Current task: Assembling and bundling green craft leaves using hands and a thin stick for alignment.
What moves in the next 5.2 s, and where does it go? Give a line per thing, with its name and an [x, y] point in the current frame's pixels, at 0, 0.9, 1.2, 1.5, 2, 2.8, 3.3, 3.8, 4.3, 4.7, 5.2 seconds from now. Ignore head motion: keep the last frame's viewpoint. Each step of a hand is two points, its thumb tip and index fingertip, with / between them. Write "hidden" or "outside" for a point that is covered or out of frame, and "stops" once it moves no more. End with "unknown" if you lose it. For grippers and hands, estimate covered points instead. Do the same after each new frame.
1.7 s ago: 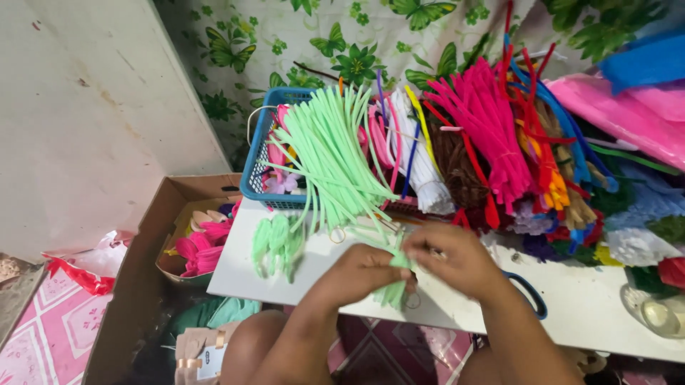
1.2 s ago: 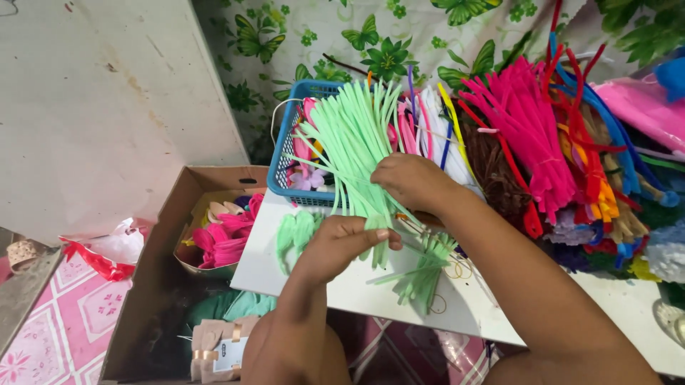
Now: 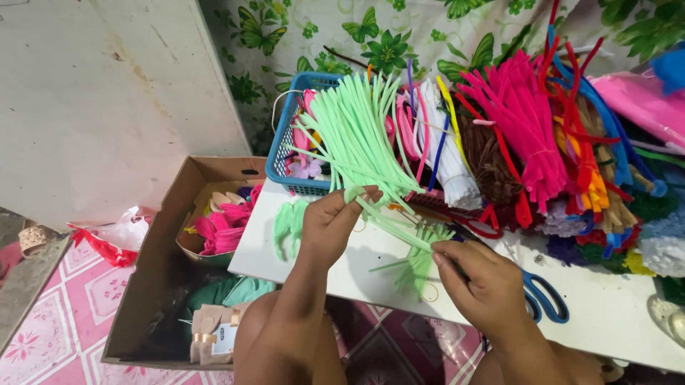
green pipe cleaner leaf bunch: [380, 217] [388, 224] [403, 230] [403, 229] [416, 248] [443, 269] [447, 273] [470, 314] [457, 325] [457, 324] [447, 333]
left hand: [363, 201]/[372, 193] [378, 209]/[385, 197] [398, 229]/[394, 236] [389, 224]/[395, 217] [393, 226]/[390, 221] [436, 272]/[428, 268] [437, 283]/[427, 282] [463, 328]/[443, 336] [456, 334]/[424, 328] [457, 319]/[456, 324] [453, 319]/[453, 322]
right hand: [439, 261]/[436, 246] [426, 257]/[429, 247] [425, 254]/[424, 249] [433, 260]/[431, 240] [530, 227]/[520, 217] [456, 237]/[442, 217] [469, 229]/[449, 221] [546, 205]/[532, 191] [475, 323]/[477, 318] [482, 321]/[493, 319] [475, 322]/[486, 322]

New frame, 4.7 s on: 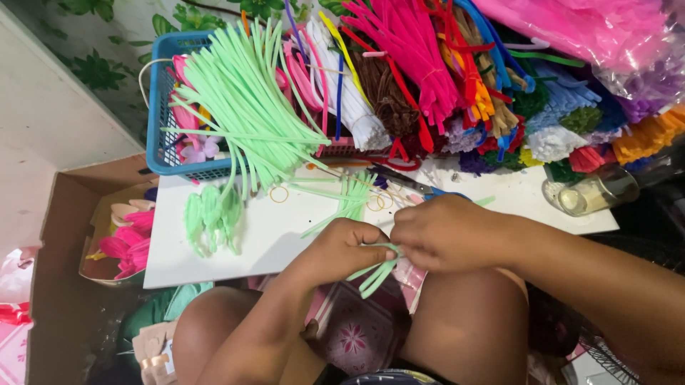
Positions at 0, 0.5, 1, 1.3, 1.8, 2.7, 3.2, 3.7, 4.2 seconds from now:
green pipe cleaner leaf bunch: [385, 262] [379, 273] [385, 270] [392, 244] [387, 252] [311, 188] [324, 184] [359, 204] [371, 207]
thin wooden stick: hidden hidden [394, 202] [394, 202] [394, 202] [443, 206] [459, 207] [359, 201] [370, 201]
left hand: [386, 258]/[386, 262] [384, 258]/[385, 261] [382, 257]/[382, 264] [387, 249]/[382, 254] [382, 251]/[379, 258] [308, 196]/[306, 202] [325, 196]/[320, 193] [358, 212]/[354, 207] [366, 208]/[363, 212]
right hand: [405, 252]/[414, 247] [397, 255]/[407, 252] [410, 254]/[405, 253] [402, 249]/[407, 258] [403, 246]/[392, 243] [401, 201]/[403, 200] [479, 223]/[470, 216] [405, 214]/[398, 204] [413, 204]/[406, 197]

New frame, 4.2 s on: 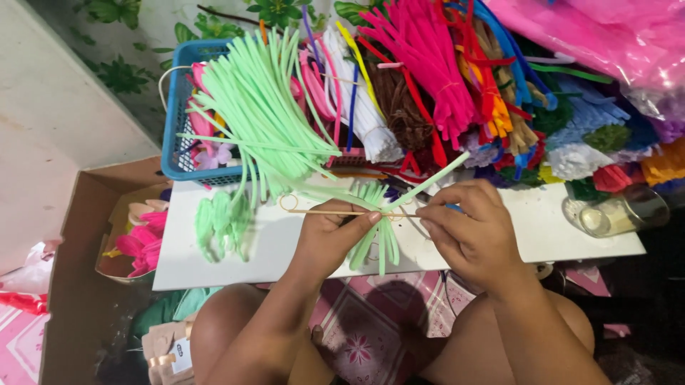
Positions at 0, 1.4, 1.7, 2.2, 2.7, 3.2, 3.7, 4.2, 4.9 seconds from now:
green pipe cleaner leaf bunch: [381, 219] [377, 241] [365, 225] [362, 226] [359, 222] [357, 223] [359, 222] [363, 222] [368, 220]
thin wooden stick: [380, 214] [388, 235] [370, 208] [368, 211] [363, 206] [356, 208] [357, 205] [358, 207] [365, 204]
left hand: [376, 220]/[373, 224] [367, 228]/[363, 229] [355, 211]/[355, 213] [352, 213]/[354, 217] [347, 210]/[348, 213] [345, 210]/[347, 214] [345, 205]/[346, 208] [351, 208]/[350, 209] [351, 208]/[350, 208]
right hand: [424, 220]/[417, 212] [396, 218]/[391, 212] [401, 233]/[396, 232] [399, 232]/[397, 233] [395, 233]/[396, 237] [391, 238]/[389, 243] [386, 227]/[387, 236] [385, 222]/[387, 232] [389, 212]/[385, 213]

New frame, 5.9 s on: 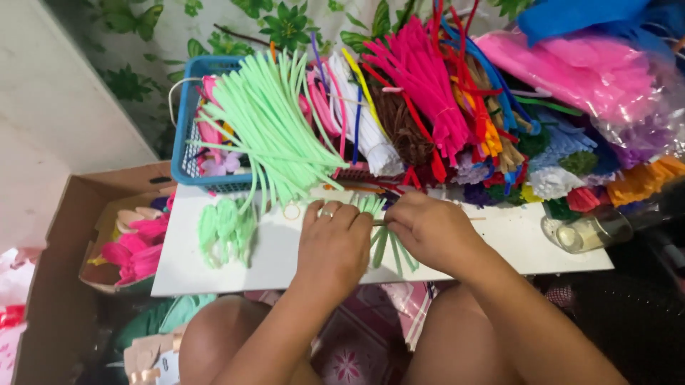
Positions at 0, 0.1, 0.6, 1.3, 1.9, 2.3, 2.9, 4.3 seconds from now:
green pipe cleaner leaf bunch: [387, 241] [386, 241] [392, 233] [410, 235] [410, 232] [410, 234] [411, 229] [407, 220]
thin wooden stick: [394, 221] [392, 222] [393, 212] [407, 217] [410, 212] [412, 214] [414, 214] [412, 205]
left hand: [371, 223]/[372, 214] [364, 223]/[362, 226] [379, 225]/[382, 225] [389, 236]/[401, 216] [388, 225]/[402, 217] [390, 234]/[393, 233] [390, 238]/[396, 237] [389, 224]/[391, 228]
right hand: [393, 225]/[391, 220] [391, 224]/[389, 218] [402, 214]/[399, 219] [417, 219]/[413, 218] [417, 215]/[417, 218] [413, 221]/[414, 222] [419, 217]/[418, 223] [415, 212]/[413, 212]

